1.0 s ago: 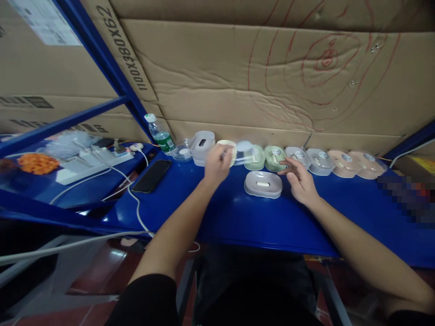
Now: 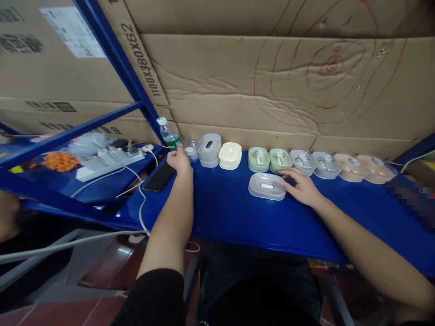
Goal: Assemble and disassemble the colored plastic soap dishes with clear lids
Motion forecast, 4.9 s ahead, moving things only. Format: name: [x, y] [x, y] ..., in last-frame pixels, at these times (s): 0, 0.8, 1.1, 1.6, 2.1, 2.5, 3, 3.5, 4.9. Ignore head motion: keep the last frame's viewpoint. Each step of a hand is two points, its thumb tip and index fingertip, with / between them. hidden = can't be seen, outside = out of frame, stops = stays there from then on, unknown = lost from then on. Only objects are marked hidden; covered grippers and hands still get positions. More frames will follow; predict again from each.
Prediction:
lavender-gray soap dish body: [267, 187] [270, 181] [271, 181] [273, 171] [267, 151] [207, 136] [210, 141] stops
cream soap dish tray: hidden [269, 190] [269, 190] [269, 190] [269, 190] [269, 190] [271, 188] [278, 183] [231, 151]
left hand: [179, 141]/[179, 152] [260, 197]/[263, 166] [260, 194]/[263, 167] [259, 176]/[257, 168] [254, 172]/[246, 160] [212, 146]/[201, 143] [215, 147]/[204, 139] [267, 193]/[269, 181] [237, 160]/[234, 160]
right hand: [279, 183]/[276, 173] [275, 196]/[275, 170] [276, 193]/[276, 169] [287, 182]/[287, 170] [294, 173]/[291, 161] [278, 185]/[275, 174] [274, 203]/[269, 180] [283, 187]/[281, 181] [280, 182]/[277, 176]

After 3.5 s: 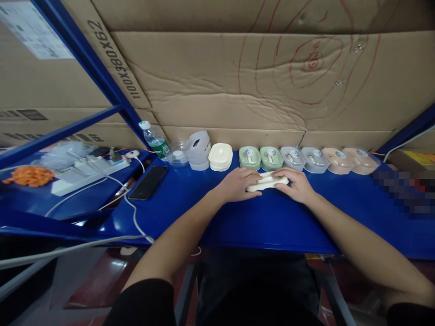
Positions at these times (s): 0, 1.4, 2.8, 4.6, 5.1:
cream soap dish tray: [267, 183] [220, 152] stops
clear plastic lid: [249, 156] [249, 156] [253, 173] [213, 124] [169, 143]
green soap dish body: [249, 159] [249, 159] [253, 178] [254, 184] [254, 184]
left hand: [260, 193]/[261, 180] [227, 161]/[225, 162] [248, 188]/[254, 171] [213, 146]/[204, 141] [175, 148]/[163, 145]
right hand: [274, 185]/[272, 179] [271, 180]/[268, 175] [270, 183]/[268, 172] [286, 163]/[279, 169] [280, 169]/[277, 174]

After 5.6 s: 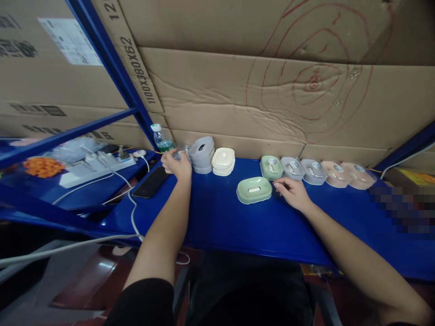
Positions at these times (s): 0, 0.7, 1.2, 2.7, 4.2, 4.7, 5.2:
green soap dish body: [254, 190] [255, 190] [254, 191] [261, 179] [186, 135] [190, 138] [196, 141]
left hand: [183, 154]/[177, 151] [194, 149]/[186, 143] [169, 151]/[172, 150] [256, 184]/[259, 182] [196, 146]/[181, 140] [198, 147]/[185, 141] [203, 150]/[186, 141]
right hand: [274, 184]/[273, 186] [265, 201]/[261, 185] [265, 201]/[262, 186] [279, 180]/[281, 183] [236, 160]/[247, 154] [235, 169]/[240, 156] [229, 178]/[228, 168]

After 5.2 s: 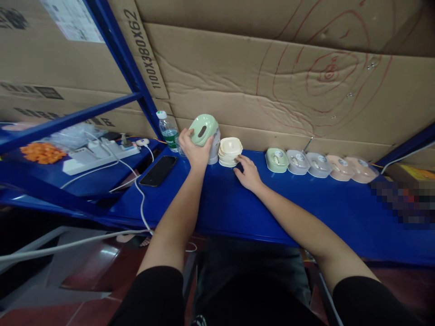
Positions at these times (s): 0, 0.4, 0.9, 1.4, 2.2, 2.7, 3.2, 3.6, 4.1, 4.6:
green soap dish body: [203, 130] [207, 134] [208, 133] [208, 133] [211, 135] [212, 135] [223, 133] stops
clear plastic lid: [277, 158] [277, 158] [277, 158] [277, 158] [277, 158] [277, 158] [265, 166] [264, 169] [274, 165] [222, 115]
green soap dish body: [277, 162] [277, 162] [277, 162] [277, 162] [277, 162] [277, 162] [266, 170] [264, 174] stops
left hand: [210, 140]/[193, 130] [212, 141]/[196, 131] [211, 141]/[196, 129] [215, 144]/[202, 130] [219, 147]/[203, 129] [214, 140]/[200, 127] [256, 169]/[254, 154] [257, 177]/[259, 163] [259, 170]/[268, 163] [223, 140]/[214, 135]
right hand: [235, 169]/[234, 159] [234, 170]/[239, 151] [233, 172]/[237, 151] [232, 172]/[237, 151] [232, 173]/[237, 152] [251, 160]/[256, 141] [264, 180]/[265, 166] [265, 176]/[265, 164] [299, 159]/[288, 156] [282, 161]/[291, 145]

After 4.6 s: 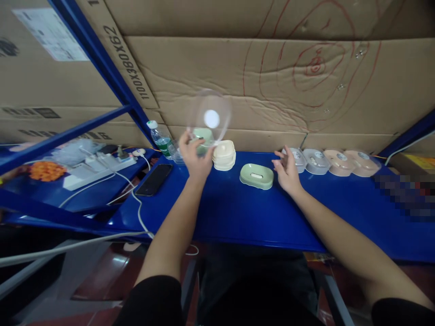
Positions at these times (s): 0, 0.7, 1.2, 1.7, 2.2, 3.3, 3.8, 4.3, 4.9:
clear plastic lid: [209, 120] [175, 141] [179, 151] stops
green soap dish body: [256, 176] [257, 176] [256, 177] [257, 174] [257, 175] [211, 126] [198, 134] stops
left hand: [213, 144]/[204, 140] [182, 150]/[173, 142] [176, 147]/[169, 141] [256, 188]/[256, 164] [252, 191]/[255, 163] [217, 147]/[201, 137] [201, 146]/[186, 136] [206, 147]/[184, 134] [208, 148]/[182, 133]
right hand: [276, 161]/[284, 144] [261, 172]/[264, 156] [255, 180]/[258, 164] [254, 188]/[257, 161] [257, 186]/[260, 159] [261, 176]/[264, 155] [254, 186]/[252, 170] [253, 189]/[251, 171] [265, 199]/[254, 175]

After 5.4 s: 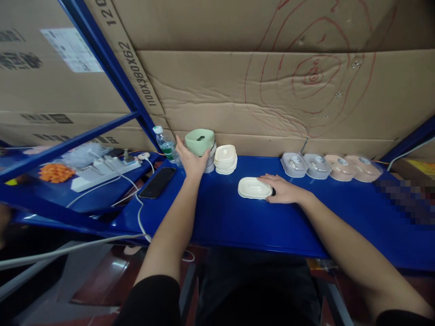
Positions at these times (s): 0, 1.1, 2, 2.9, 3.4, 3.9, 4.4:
cream soap dish tray: [255, 187] [263, 160] [227, 153] stops
clear plastic lid: [294, 162] [294, 162] [293, 161] [265, 169] [269, 162] [264, 164] [165, 136]
blue-gray soap dish body: [294, 167] [294, 167] [291, 166] [265, 174] stops
left hand: [209, 152]/[178, 135] [255, 182]/[259, 169] [227, 159]/[222, 151] [224, 159]/[218, 155] [244, 174]/[241, 158] [253, 183]/[248, 168] [178, 148]/[154, 139]
right hand: [267, 200]/[255, 179] [265, 175]/[274, 166] [276, 171]/[283, 158] [265, 182]/[266, 168] [284, 168]/[278, 164] [294, 159]/[279, 157] [280, 163]/[280, 158]

